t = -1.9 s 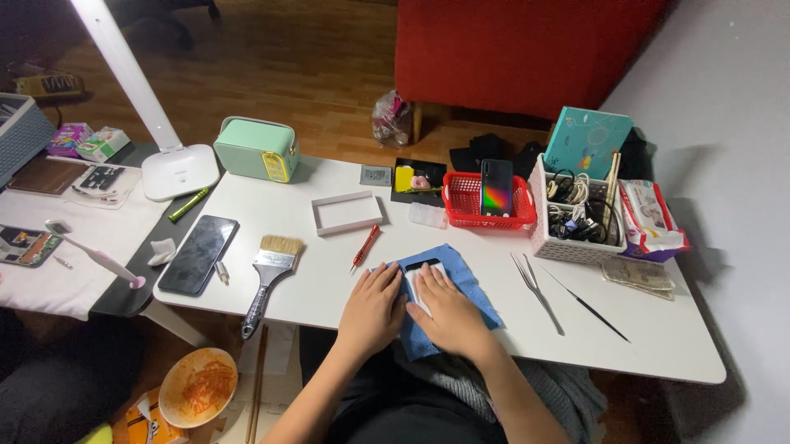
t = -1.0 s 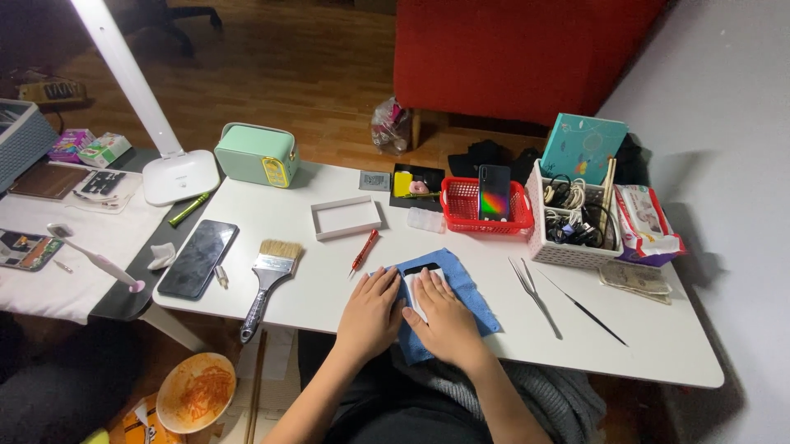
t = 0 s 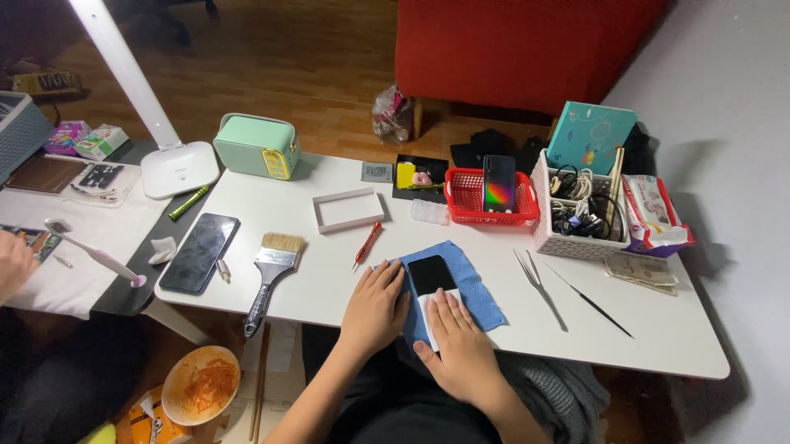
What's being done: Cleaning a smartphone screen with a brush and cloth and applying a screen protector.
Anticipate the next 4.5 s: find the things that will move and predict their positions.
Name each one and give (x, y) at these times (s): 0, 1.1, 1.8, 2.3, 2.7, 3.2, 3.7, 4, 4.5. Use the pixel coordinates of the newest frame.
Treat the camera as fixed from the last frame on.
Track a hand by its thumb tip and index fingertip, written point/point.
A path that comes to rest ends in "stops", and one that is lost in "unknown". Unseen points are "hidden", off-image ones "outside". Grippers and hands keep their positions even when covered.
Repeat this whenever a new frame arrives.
white cleaning wipe: (436, 311) (425, 271) (441, 326) (440, 296) (300, 272) stops
wide paintbrush with dark handle: (273, 271) (273, 271) (273, 271) (268, 272) (233, 274) (393, 286) (428, 275) (441, 278) (440, 305)
left hand: (408, 295)/(405, 268) (407, 296)/(404, 270) (406, 293)/(404, 268) (299, 325)/(278, 301) (219, 317)/(232, 298) (386, 313)/(384, 297) (402, 313)/(401, 293) (405, 314)/(400, 287) (401, 316)/(396, 281)
right hand: (415, 345)/(430, 300) (409, 289)/(424, 254) (442, 357)/(433, 322) (458, 289)/(445, 267) (319, 326)/(316, 274) (402, 269)/(387, 258) (408, 277)/(406, 270) (413, 271)/(412, 271) (419, 297)/(418, 299)

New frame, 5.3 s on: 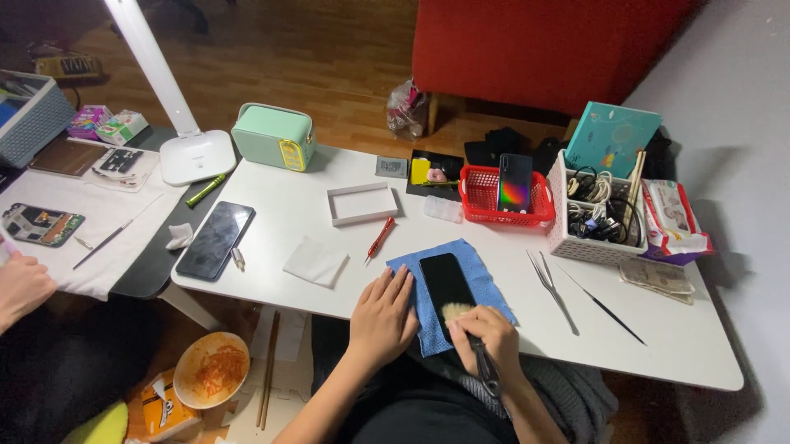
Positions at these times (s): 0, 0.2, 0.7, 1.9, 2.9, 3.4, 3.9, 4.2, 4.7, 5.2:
wide paintbrush with dark handle: (474, 342) (478, 339) (483, 345) (464, 294) (404, 312) (275, 246) (284, 243) stops
pink and white toothbrush: (114, 240) (114, 240) (114, 240) (114, 240) (114, 240) (114, 240) (114, 240) (196, 254) (241, 312) (296, 340)
left hand: (415, 311)/(411, 274) (414, 312)/(411, 275) (424, 314)/(411, 274) (434, 328)/(412, 279) (401, 321)/(410, 313) (271, 276)/(267, 269) (197, 277)/(191, 300) (215, 244)/(174, 242) (251, 310)/(258, 313) (328, 370)/(326, 368)
right hand: (450, 324)/(454, 332) (458, 318)/(463, 330) (461, 326)/(462, 335) (444, 281)/(446, 294) (392, 287)/(387, 277) (497, 303)/(501, 280) (508, 306)/(510, 287) (508, 307)/(509, 289) stops

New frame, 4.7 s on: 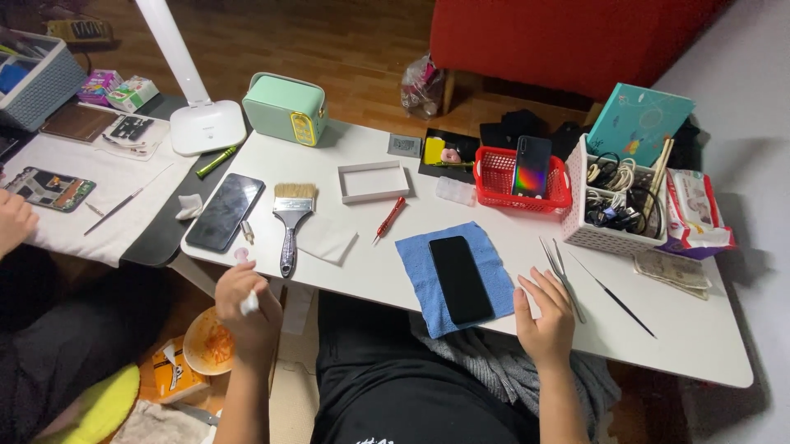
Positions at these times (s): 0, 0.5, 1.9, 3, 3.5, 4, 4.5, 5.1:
pink and white toothbrush: (247, 284) (303, 319) (460, 280) (505, 271) (502, 269) (514, 267) (533, 264) (536, 263)
left hand: (258, 283)/(265, 286) (333, 347)/(331, 344) (427, 282)/(416, 246) stops
right hand: (518, 293)/(518, 278) (517, 294)/(515, 279) (470, 304)/(464, 284) (515, 295)/(513, 277) (513, 296)/(511, 279) (521, 296)/(525, 275) (528, 292)/(535, 282) (534, 292)/(530, 284)

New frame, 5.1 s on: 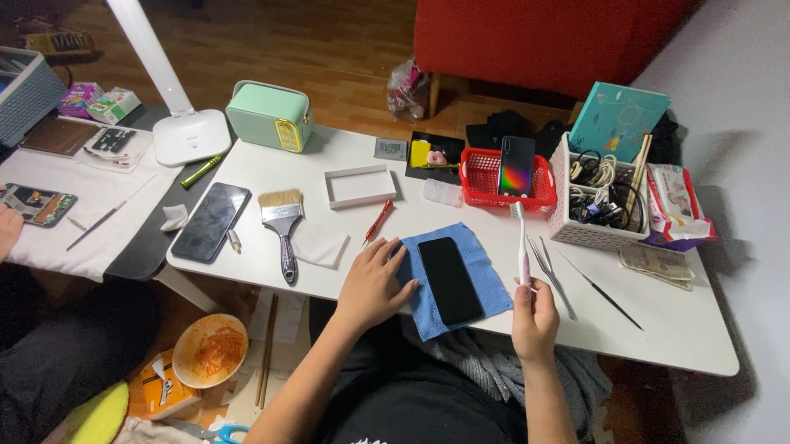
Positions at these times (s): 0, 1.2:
pink and white toothbrush: (523, 260) (469, 279)
right hand: (524, 289)/(520, 281) (483, 303)/(475, 283)

